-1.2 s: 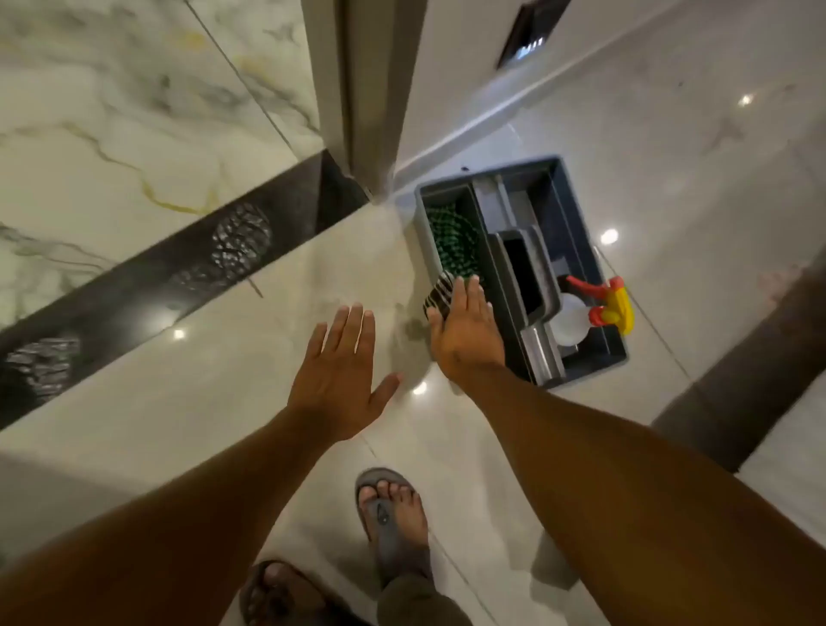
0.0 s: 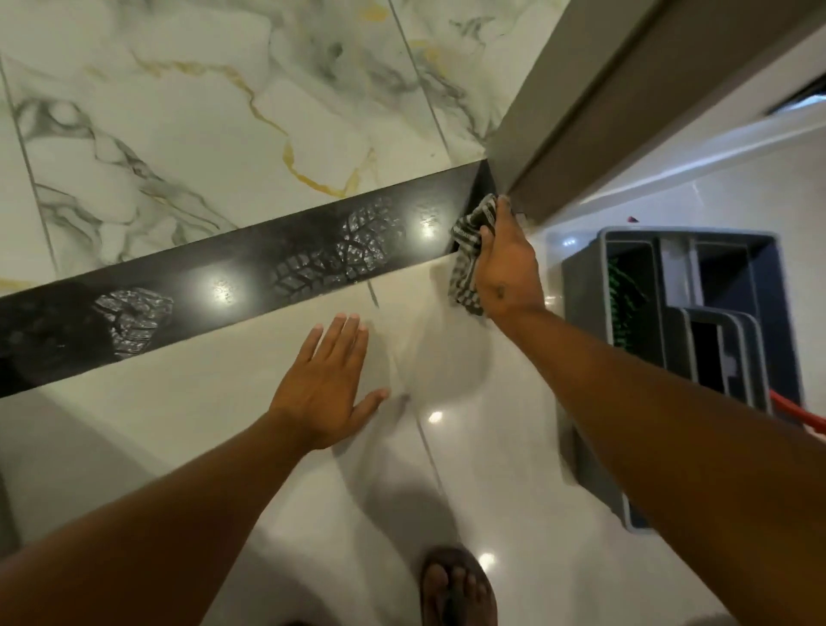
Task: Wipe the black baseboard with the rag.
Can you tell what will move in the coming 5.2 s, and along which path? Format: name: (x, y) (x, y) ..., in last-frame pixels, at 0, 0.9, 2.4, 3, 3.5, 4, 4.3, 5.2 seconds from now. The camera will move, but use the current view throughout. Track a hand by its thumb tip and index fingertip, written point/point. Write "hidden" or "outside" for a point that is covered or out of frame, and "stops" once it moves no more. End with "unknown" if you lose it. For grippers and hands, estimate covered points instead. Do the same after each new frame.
black and white striped rag: (472, 252) (472, 211) (432, 215) (380, 225) (276, 259) (297, 251) (115, 308) (39, 335)
left hand: (387, 386)/(361, 321) (363, 391)/(346, 330) (333, 397)/(311, 335) (334, 397)/(308, 333) (321, 382)/(276, 331) (200, 439)/(133, 404) (186, 423)/(101, 410) (155, 430)/(54, 429)
right hand: (486, 233)/(501, 196) (436, 215)/(465, 183) (394, 222)/(409, 188) (342, 254)/(339, 217) (221, 259)/(239, 222) (243, 243)/(284, 218) (52, 332)/(55, 285) (33, 384)/outside

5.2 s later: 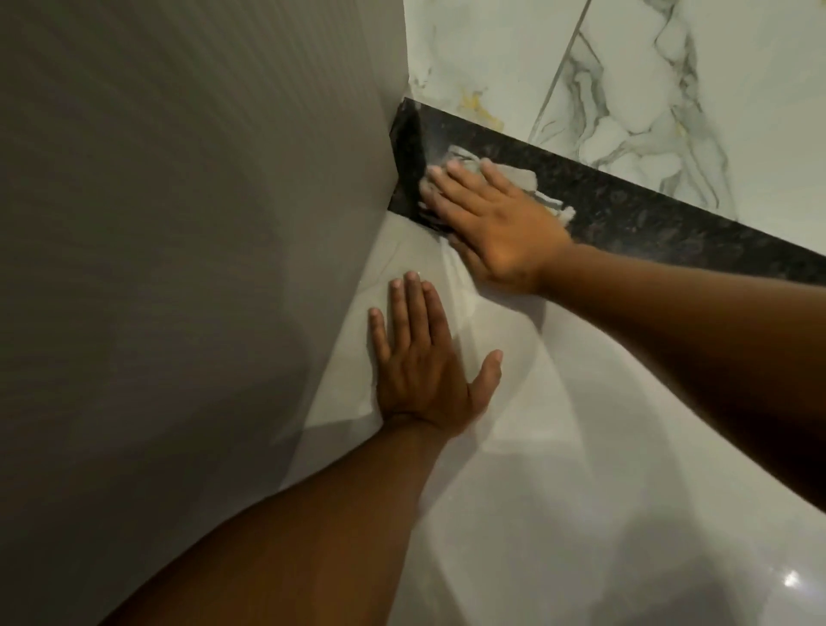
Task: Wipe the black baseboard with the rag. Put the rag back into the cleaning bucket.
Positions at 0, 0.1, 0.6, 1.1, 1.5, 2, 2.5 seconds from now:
black and white striped rag: (497, 191) (522, 181) (621, 204) outside outside outside outside
left hand: (489, 354)/(420, 282) (485, 353)/(417, 283) (486, 353)/(416, 286) (706, 480)/(688, 373) outside outside outside
right hand: (452, 233)/(433, 181) (473, 205)/(470, 151) (565, 205)/(579, 155) (786, 356)/outside outside outside outside

